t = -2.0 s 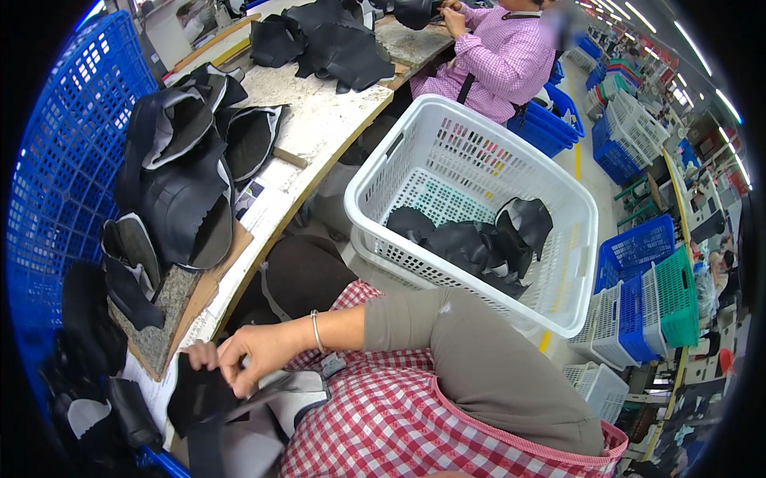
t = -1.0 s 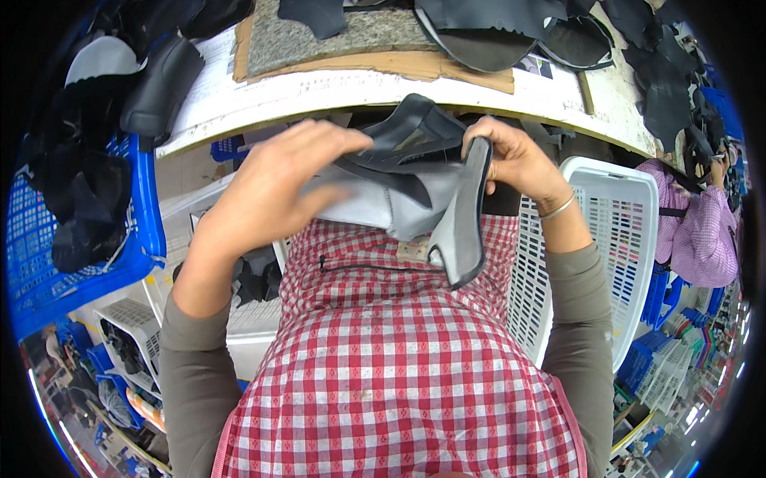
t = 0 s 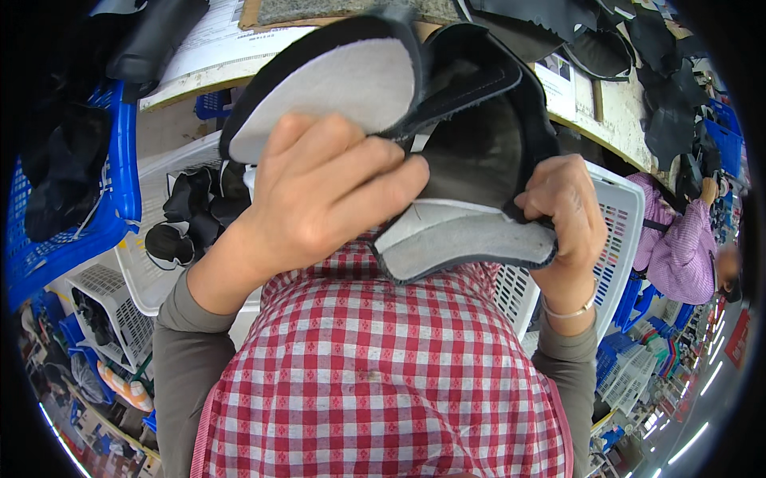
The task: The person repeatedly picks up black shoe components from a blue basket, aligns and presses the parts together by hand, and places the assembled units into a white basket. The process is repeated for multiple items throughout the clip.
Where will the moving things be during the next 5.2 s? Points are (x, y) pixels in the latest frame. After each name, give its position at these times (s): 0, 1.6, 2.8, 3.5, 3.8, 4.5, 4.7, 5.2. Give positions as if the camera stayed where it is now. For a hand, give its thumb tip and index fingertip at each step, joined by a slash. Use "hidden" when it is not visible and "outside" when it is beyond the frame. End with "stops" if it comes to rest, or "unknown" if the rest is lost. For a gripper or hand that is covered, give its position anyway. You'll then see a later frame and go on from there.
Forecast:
black leather shoe upper with grey lining: (419, 143) (449, 154) (402, 162) (384, 166) (387, 171) (389, 187) (390, 195) (400, 182)
left hand: (387, 185)/(406, 165) (398, 174)/(423, 155) (363, 175)/(377, 155) (378, 141)/(391, 133) (381, 144)/(391, 139) (385, 161)/(396, 148) (392, 172)/(398, 162) (399, 189)/(405, 175)
right hand: (507, 214)/(525, 200) (440, 199)/(435, 192) (401, 168)/(386, 152) (407, 163)/(409, 155) (409, 168)/(422, 146) (412, 170)/(431, 146) (409, 177)/(426, 149) (443, 176)/(453, 153)

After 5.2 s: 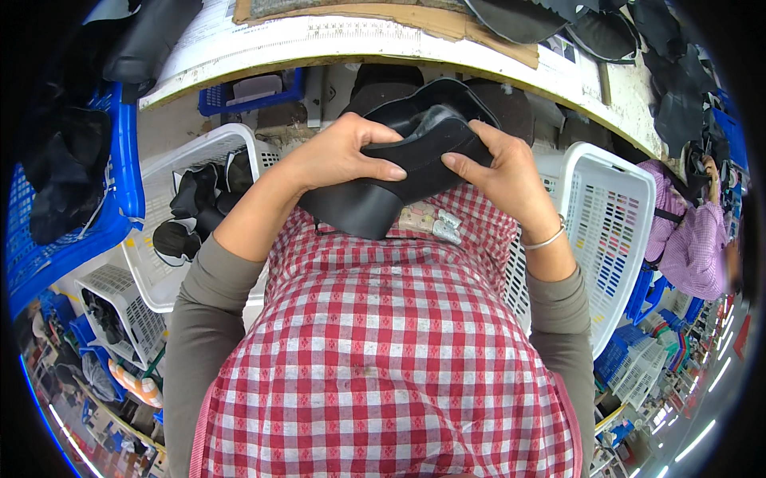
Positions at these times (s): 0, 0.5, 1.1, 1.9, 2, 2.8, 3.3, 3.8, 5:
black leather shoe upper with grey lining: (401, 167) (410, 161) (413, 165) (414, 169) (415, 170) outside hidden hidden hidden
left hand: (401, 175)/(407, 161) (416, 169)/(418, 159) (417, 165)/(431, 128) (428, 163)/(430, 151) (421, 160)/(424, 150) (368, 51)/outside unknown
right hand: (446, 161)/(456, 137) (455, 148)/(462, 142) (456, 147)/(471, 124) (456, 147)/(462, 149) (450, 149)/(455, 148) (388, 21)/outside (433, 47)/(422, 40) outside outside

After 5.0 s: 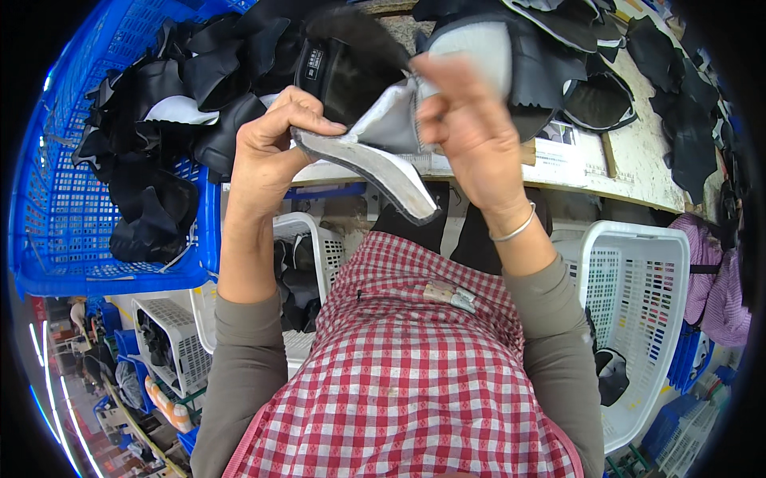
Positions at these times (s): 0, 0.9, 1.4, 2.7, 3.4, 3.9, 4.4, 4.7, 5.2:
black leather shoe upper with grey lining: (389, 108) (396, 109) (404, 136) (392, 135) (425, 95) (424, 108) (398, 139) (390, 154) (428, 252)
left hand: (328, 157)/(341, 132) (316, 158)/(345, 140) (357, 189)/(371, 165) (339, 144)/(353, 126) (410, 147)/(441, 122) (421, 155)/(431, 133) (388, 148)/(407, 151) (327, 160)/(330, 166) (434, 246)/(442, 218)
right hand: (464, 111)/(447, 58) (428, 124)/(422, 110) (435, 176)/(423, 163) (407, 155)/(404, 136) (471, 133)/(461, 131) (459, 131)/(457, 135) (439, 149)/(433, 148) (431, 146)/(431, 147) (455, 284)/(461, 282)

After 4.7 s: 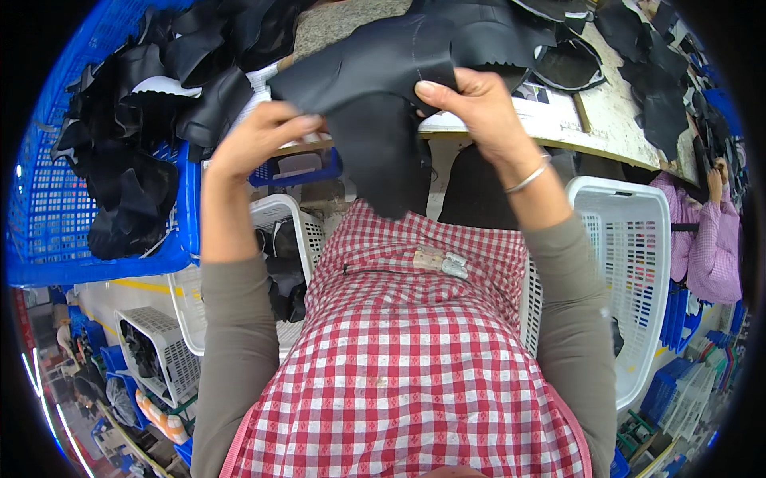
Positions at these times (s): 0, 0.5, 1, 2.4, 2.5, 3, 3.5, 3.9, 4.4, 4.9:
black leather shoe upper with grey lining: (377, 105) (417, 204) (434, 192) (432, 185) (436, 187) (441, 189) (440, 188) (431, 190) (409, 229) (439, 231)
left hand: (312, 117)/(313, 126) (426, 192)/(431, 165) (435, 184)/(414, 175) (413, 216)/(416, 199) (415, 215)/(418, 200) (422, 214)/(436, 203) (424, 211)/(436, 205) (420, 212)/(419, 213) (377, 191)/(386, 192) (426, 197)/(439, 195)
right hand: (417, 93)/(416, 97) (451, 230)/(456, 227) (446, 237)/(448, 232) (441, 228)/(441, 220) (442, 225)/(449, 214) (443, 216)/(461, 219) (440, 215)/(458, 217) (465, 190)/(468, 177) (429, 222)/(450, 219) (451, 241)/(458, 230)

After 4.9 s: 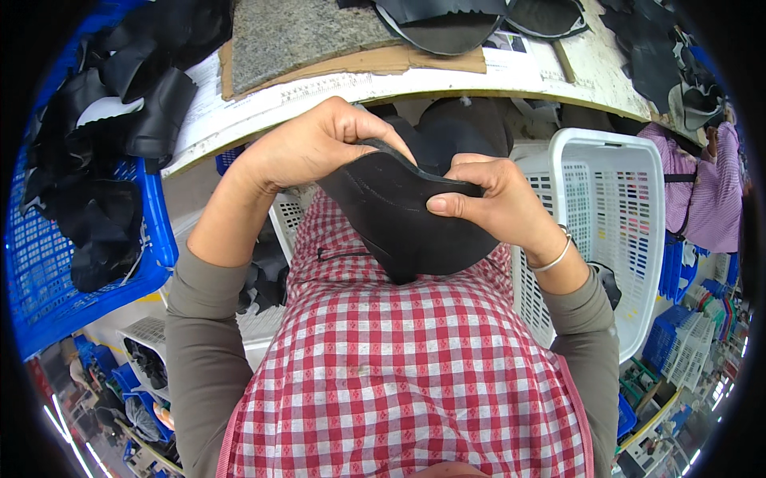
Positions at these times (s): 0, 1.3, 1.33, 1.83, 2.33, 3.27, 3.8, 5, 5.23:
black leather shoe upper with grey lining: (413, 203) (408, 194) (409, 195) (386, 191) (295, 158) (396, 176) (412, 180) (364, 170) (368, 175)
left hand: (393, 168)/(408, 163) (392, 181)/(377, 166) (394, 181)/(380, 166) (307, 116)/(314, 113) (248, 65)/(242, 54) (368, 212)/(362, 181) (395, 178)/(381, 165) (334, 216)/(332, 199) (337, 218)/(341, 211)
right hand: (428, 212)/(435, 198) (403, 183)/(407, 168) (404, 183)/(409, 169) (414, 159)/(414, 152) (370, 190)/(357, 140) (447, 168)/(429, 153) (459, 168)/(440, 145) (432, 201)/(412, 174) (436, 212)/(422, 184)

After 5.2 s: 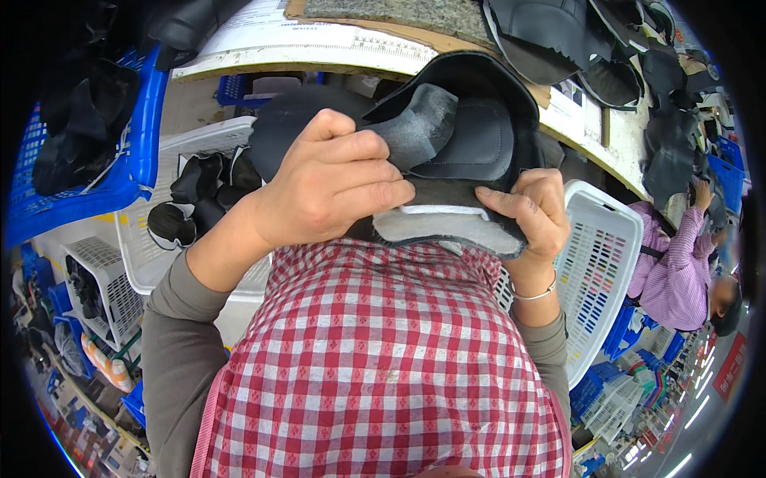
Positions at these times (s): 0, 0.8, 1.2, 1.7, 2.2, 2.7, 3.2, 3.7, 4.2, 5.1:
black leather shoe upper with grey lining: (437, 161) (428, 172) (429, 154) (404, 176) (407, 187) (409, 192) (411, 180) (410, 190) (407, 176) (415, 172)
left hand: (389, 194)/(400, 188) (418, 160)/(424, 119) (406, 157)/(410, 146) (395, 157)/(405, 146) (404, 164)/(413, 155) (406, 169)/(417, 159) (403, 172)/(403, 163) (422, 188)/(430, 175) (409, 174)/(411, 165) (426, 145)/(431, 145)
right hand: (481, 222)/(485, 192) (459, 189)/(464, 176) (413, 193)/(405, 187) (431, 175)/(433, 153) (436, 175)/(446, 143) (436, 180)/(445, 146) (441, 170)/(458, 131) (447, 184)/(458, 153) (453, 159)/(463, 149) (452, 161)/(463, 141)

